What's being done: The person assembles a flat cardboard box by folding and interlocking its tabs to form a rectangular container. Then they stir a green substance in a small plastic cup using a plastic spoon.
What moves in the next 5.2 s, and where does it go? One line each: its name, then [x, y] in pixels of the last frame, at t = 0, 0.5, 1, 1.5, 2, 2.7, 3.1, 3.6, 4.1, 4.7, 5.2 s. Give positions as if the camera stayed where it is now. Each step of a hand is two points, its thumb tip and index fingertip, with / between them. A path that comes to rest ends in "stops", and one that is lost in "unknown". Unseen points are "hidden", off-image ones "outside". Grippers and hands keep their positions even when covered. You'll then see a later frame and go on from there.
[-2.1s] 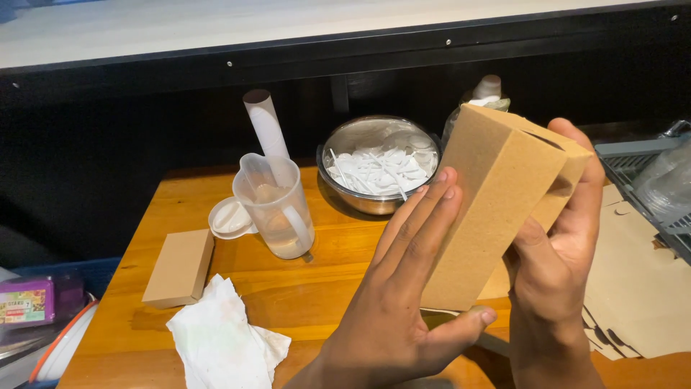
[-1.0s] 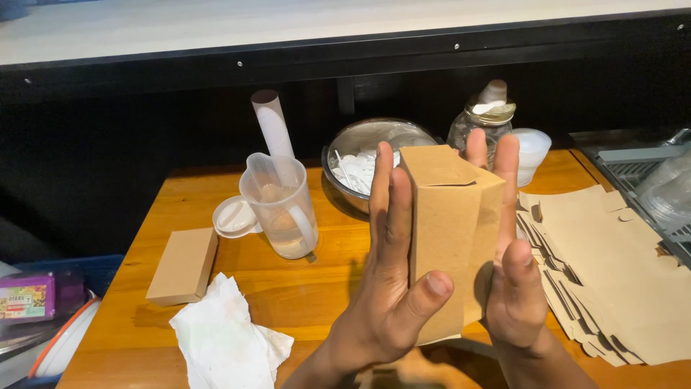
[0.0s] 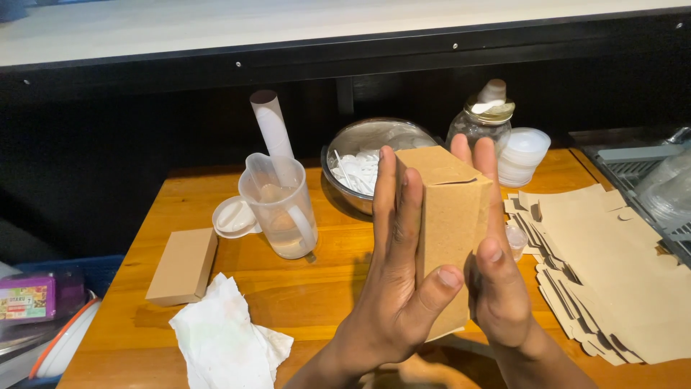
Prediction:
brown cardboard box: [447, 236] [450, 236] [451, 236] [453, 236] [450, 238] [167, 264] [104, 358] [134, 365] [123, 372] stops
left hand: [452, 265]/[410, 174] [454, 265]/[413, 175] [455, 264]/[412, 175] [456, 267]/[420, 176] [457, 283]/[388, 179] [197, 311]/[106, 276] [121, 371]/[59, 375] [157, 373]/[112, 371] [184, 365]/[176, 366] outside outside
right hand: [491, 239]/[482, 147] [476, 246]/[479, 150] [470, 248]/[476, 150] [471, 252]/[472, 150] [493, 256]/[472, 159] [458, 317]/[440, 262] [444, 369]/[429, 340] [459, 359]/[458, 350] [458, 357]/[458, 353] [459, 357]/[459, 352] [462, 352]/[463, 349]

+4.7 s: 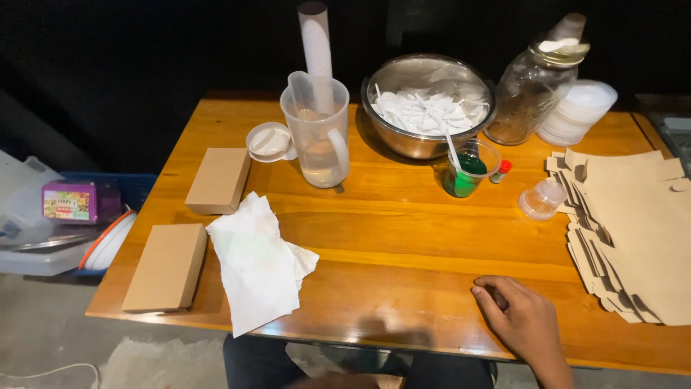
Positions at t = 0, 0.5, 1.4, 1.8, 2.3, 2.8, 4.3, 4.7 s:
white plastic spoon: [453, 156] [453, 156] [450, 138] [480, 146] [485, 151] [477, 144] [477, 152] [474, 153]
left hand: [394, 380]/[408, 340] outside/[542, 363] [460, 195]/[445, 169] [472, 194]/[450, 154] [473, 185]/[451, 158] [469, 190]/[450, 160] stops
right hand: [478, 291]/[478, 288] [482, 287]/[482, 285] [437, 139]/[454, 131] [490, 134]/[487, 131] [492, 142]/[491, 147] [483, 135]/[475, 131] [472, 143]/[466, 139] [469, 144]/[462, 141]

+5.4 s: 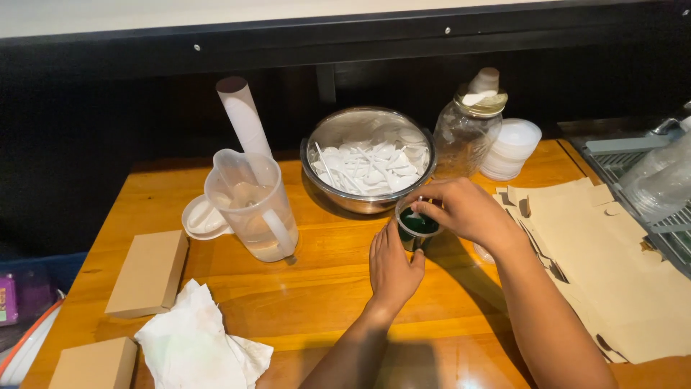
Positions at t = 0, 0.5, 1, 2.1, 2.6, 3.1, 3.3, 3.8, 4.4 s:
right hand: [412, 207]/[405, 203] [416, 212]/[406, 207] [425, 212]/[416, 213] [409, 206]/[400, 204] [417, 206]/[409, 202] [419, 207]/[411, 204] [408, 206]/[399, 202] [421, 209]/[416, 206] [415, 205]/[404, 203]

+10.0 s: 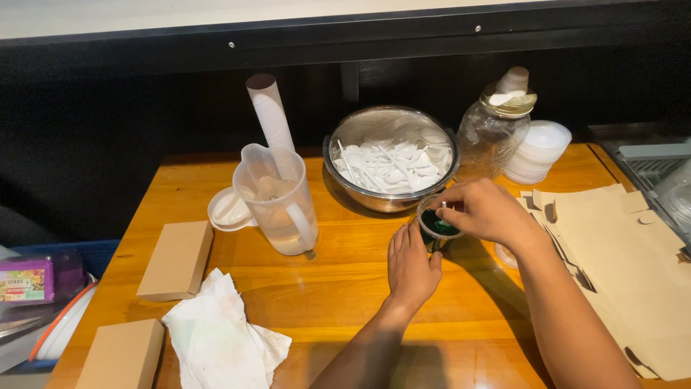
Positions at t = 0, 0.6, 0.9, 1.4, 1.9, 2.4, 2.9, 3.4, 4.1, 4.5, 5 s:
white plastic spoon: [443, 212] [436, 217] [442, 215] [437, 218] [433, 213] [436, 209] [441, 210] [452, 200] [467, 221] [466, 217] [472, 213]
right hand: [440, 213]/[432, 207] [432, 214]/[421, 210] [439, 214]/[431, 211] [431, 215]/[422, 212] [428, 210]/[418, 207] [432, 207]/[421, 205] [436, 208]/[426, 206] [452, 198]/[448, 192] [473, 215]/[474, 208] [491, 209]/[493, 204] [507, 209]/[507, 206]

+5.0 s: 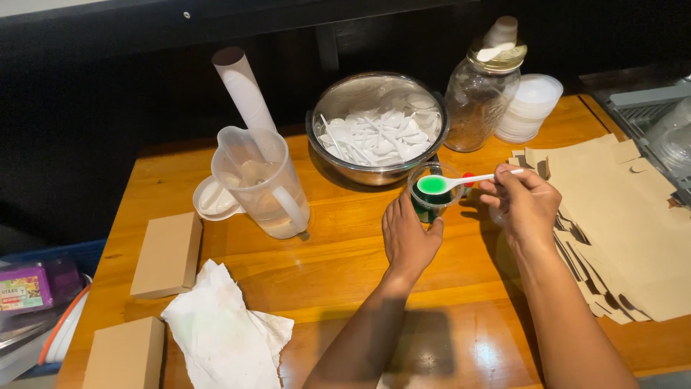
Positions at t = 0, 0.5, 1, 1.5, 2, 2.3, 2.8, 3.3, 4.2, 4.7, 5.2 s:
white plastic spoon: [465, 179] [470, 177] [455, 185] [460, 184] [471, 175] [471, 170] [455, 187] [459, 184] [447, 188] [442, 192] [440, 191]
right hand: [500, 172]/[500, 169] [495, 175]/[491, 175] [464, 182]/[463, 173] [484, 174]/[486, 168] [504, 169]/[505, 163] [497, 167]/[501, 158] [463, 185]/[462, 175] [480, 172]/[482, 166] [453, 191]/[453, 183] [448, 191]/[445, 182] [448, 191]/[439, 183]

